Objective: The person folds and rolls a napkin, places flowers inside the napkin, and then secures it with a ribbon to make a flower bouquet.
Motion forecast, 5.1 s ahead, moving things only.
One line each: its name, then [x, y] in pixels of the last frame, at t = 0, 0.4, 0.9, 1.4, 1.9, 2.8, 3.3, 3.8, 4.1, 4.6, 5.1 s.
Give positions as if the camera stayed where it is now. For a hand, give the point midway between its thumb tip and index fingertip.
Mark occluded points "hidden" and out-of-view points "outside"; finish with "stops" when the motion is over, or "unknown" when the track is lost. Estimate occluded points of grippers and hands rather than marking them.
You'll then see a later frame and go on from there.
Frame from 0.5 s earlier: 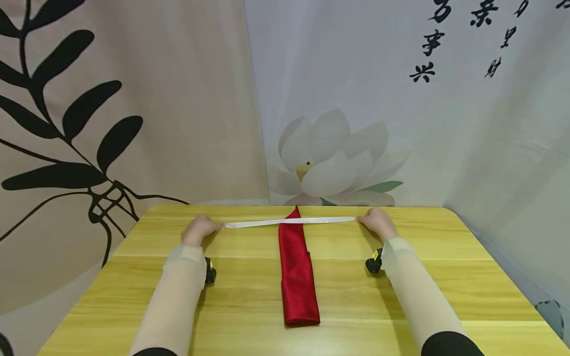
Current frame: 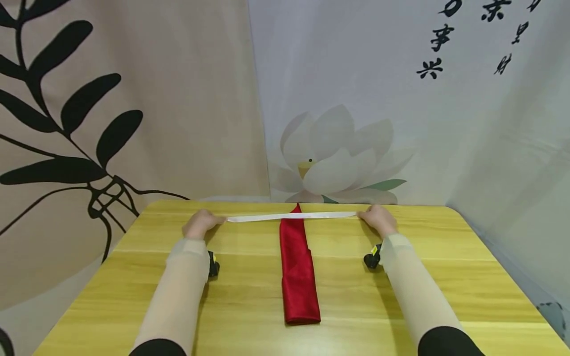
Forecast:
white ribbon: [293, 216] [293, 216] [290, 215] [291, 214] [292, 210] [293, 204] [293, 203] [293, 204] [293, 205] [292, 207] [289, 212]
left hand: [216, 223] [215, 223] [211, 220] [214, 221] [216, 216] stops
right hand: [358, 217] [362, 216] [355, 219] [356, 213] [356, 209] [357, 205] [358, 205] [358, 205] [358, 205] [360, 205] [361, 212]

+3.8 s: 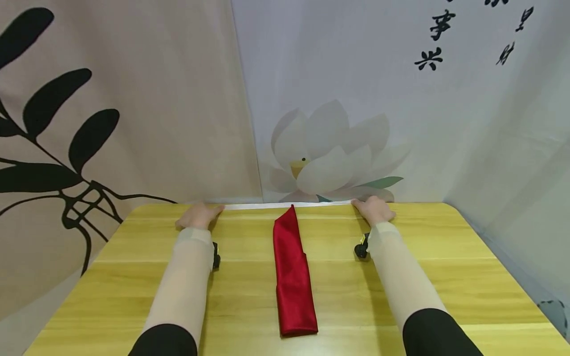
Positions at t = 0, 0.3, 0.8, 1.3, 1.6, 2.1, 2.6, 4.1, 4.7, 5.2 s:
white ribbon: [287, 205] [287, 206] [286, 208] [282, 214] [278, 217] [273, 221] [302, 223] [302, 223] [302, 224] [303, 231]
left hand: [209, 212] [209, 212] [208, 212] [208, 217] [207, 222] [207, 226] [202, 227] [201, 227] [203, 228] [198, 233]
right hand: [354, 204] [354, 204] [356, 205] [358, 211] [359, 215] [360, 219] [363, 220] [368, 221] [373, 223] [373, 228]

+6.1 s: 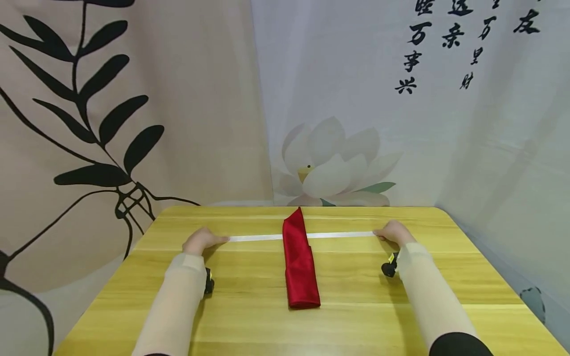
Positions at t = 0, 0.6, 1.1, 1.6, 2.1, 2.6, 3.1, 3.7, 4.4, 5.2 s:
left hand: [216, 242] [214, 247] [213, 250] [215, 249] [212, 248] [211, 249] [219, 232] [233, 225] [254, 227] [266, 228]
right hand: [373, 236] [375, 241] [377, 244] [378, 244] [377, 245] [376, 235] [363, 216] [347, 214] [330, 228] [315, 230]

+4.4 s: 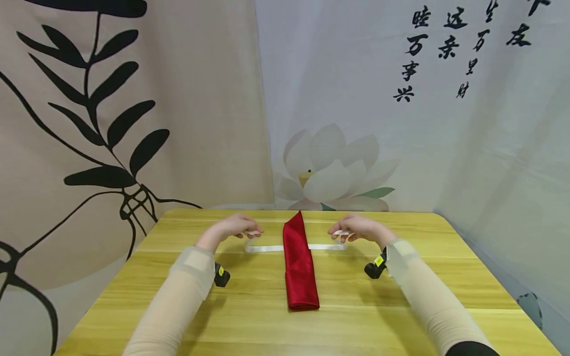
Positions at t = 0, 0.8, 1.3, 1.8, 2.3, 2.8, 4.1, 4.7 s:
white ribbon: [311, 246] [310, 246] [310, 246] [310, 246] [311, 246] [297, 237] [295, 242] [299, 242]
left hand: [255, 229] [267, 230] [273, 224] [278, 225] [285, 227] [289, 235] [283, 232] [266, 230]
right hand: [329, 231] [315, 233] [308, 231] [305, 233] [303, 235] [298, 238] [300, 231] [317, 231]

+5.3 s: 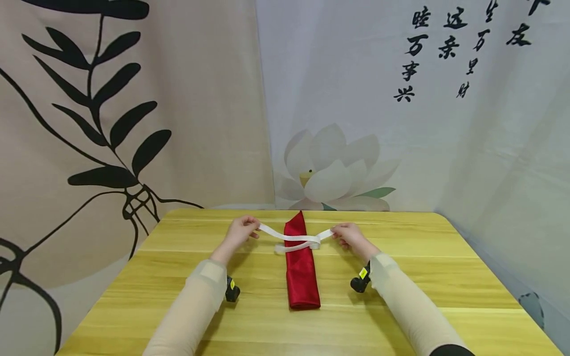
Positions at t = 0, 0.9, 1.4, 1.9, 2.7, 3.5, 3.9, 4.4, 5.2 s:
left hand: [254, 224] [236, 224] [228, 229] [227, 237] [227, 243] [227, 242] [227, 240] [224, 236] [256, 219]
right hand: [325, 231] [339, 231] [344, 233] [349, 235] [354, 236] [352, 233] [354, 230] [355, 230] [319, 224]

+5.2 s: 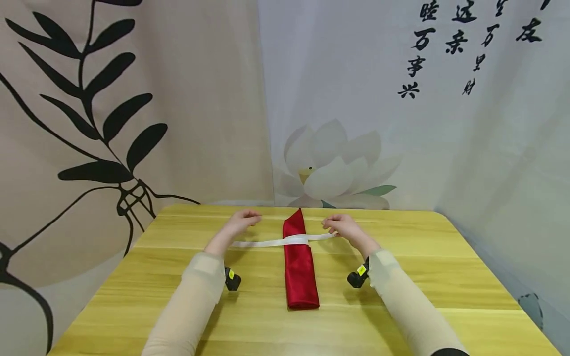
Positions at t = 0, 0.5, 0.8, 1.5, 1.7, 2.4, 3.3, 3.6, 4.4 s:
left hand: [255, 216] [273, 232] [276, 239] [278, 249] [277, 249] [278, 250] [278, 249] [277, 245] [283, 245]
right hand: [319, 223] [304, 232] [302, 235] [303, 242] [305, 244] [303, 239] [302, 241] [303, 238] [293, 245]

